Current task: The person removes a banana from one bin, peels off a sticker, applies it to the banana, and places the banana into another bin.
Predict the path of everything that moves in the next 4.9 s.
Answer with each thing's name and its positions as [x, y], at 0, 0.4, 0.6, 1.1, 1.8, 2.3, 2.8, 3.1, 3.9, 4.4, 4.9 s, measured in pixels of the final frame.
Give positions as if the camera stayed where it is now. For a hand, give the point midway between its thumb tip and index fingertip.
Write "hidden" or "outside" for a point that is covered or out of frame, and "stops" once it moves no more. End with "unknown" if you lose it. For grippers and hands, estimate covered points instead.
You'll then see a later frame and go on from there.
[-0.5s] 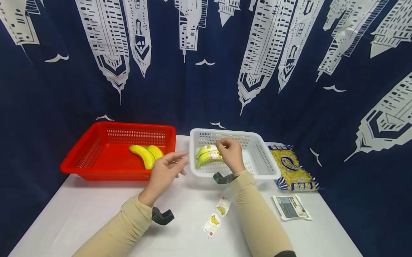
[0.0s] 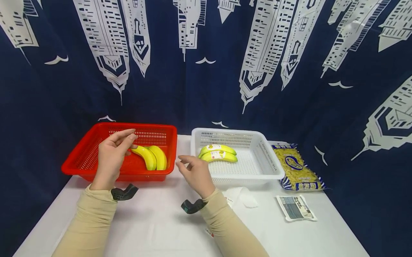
yellow banana: [147, 156] [147, 156] [147, 156] [147, 156] [147, 157] [144, 160] [141, 157] [139, 151] [168, 164] [186, 200] [185, 202]
left hand: [140, 133] [129, 124] [130, 117] [141, 131] [142, 151] [136, 158] [132, 156] [127, 151] [157, 171] [176, 202] [176, 203]
right hand: [183, 160] [172, 171] [172, 171] [172, 171] [172, 171] [172, 171] [172, 171] [172, 172] [201, 170] [214, 209] [212, 212]

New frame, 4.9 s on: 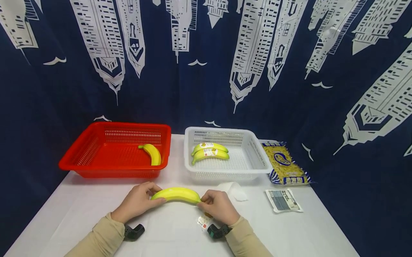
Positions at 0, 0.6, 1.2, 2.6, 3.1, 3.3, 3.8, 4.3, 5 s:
white sticker backing strip: [230, 190] [230, 190] [227, 191] [225, 193] [226, 192] [226, 193] [228, 192] [216, 192] [192, 198]
banana picture sticker: [204, 221] [204, 221] [207, 219] [212, 197] [209, 197] [209, 197] [212, 195] [192, 195] [177, 195]
left hand: [169, 197] [168, 198] [168, 196] [169, 196] [168, 195] [169, 195] [169, 194] [180, 195] [177, 188]
right hand: [203, 205] [204, 205] [214, 207] [220, 197] [217, 196] [218, 197] [220, 190] [202, 190] [192, 193]

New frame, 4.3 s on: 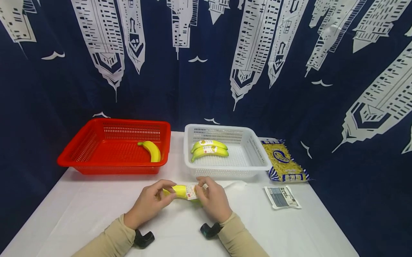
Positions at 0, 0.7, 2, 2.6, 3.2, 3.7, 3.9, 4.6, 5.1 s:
white sticker backing strip: [217, 189] [193, 195] [183, 195] [182, 198] [184, 196] [203, 194] [206, 192] [210, 189] [220, 187]
banana picture sticker: [192, 192] [178, 192] [180, 189] [178, 190] [178, 190] [179, 189] stops
right hand: [202, 187] [193, 190] [188, 192] [185, 195] [188, 192] [195, 188] [198, 187] [208, 183] [219, 180]

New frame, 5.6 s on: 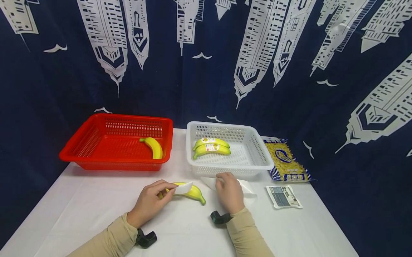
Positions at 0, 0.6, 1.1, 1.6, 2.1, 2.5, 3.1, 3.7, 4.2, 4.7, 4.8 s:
right hand: [221, 178] [198, 187] [198, 187] [196, 188] [193, 187] [193, 186] [192, 189] [191, 191] [190, 189] stops

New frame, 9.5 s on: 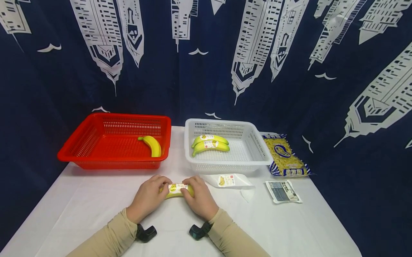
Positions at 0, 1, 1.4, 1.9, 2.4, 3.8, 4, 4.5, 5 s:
yellow banana: [178, 191] [177, 191] [178, 192] [182, 193] [195, 197] [213, 144] [210, 149] [210, 152] [210, 153]
banana picture sticker: [178, 188] [177, 189] [178, 189] [183, 191] [194, 195] [213, 140] [210, 144] [211, 147] [211, 150]
left hand: [173, 186] [177, 189] [176, 190] [181, 170] [193, 158] stops
right hand: [186, 186] [189, 188] [194, 192] [203, 194] [222, 198] [240, 142] [235, 146] [234, 153] [235, 155]

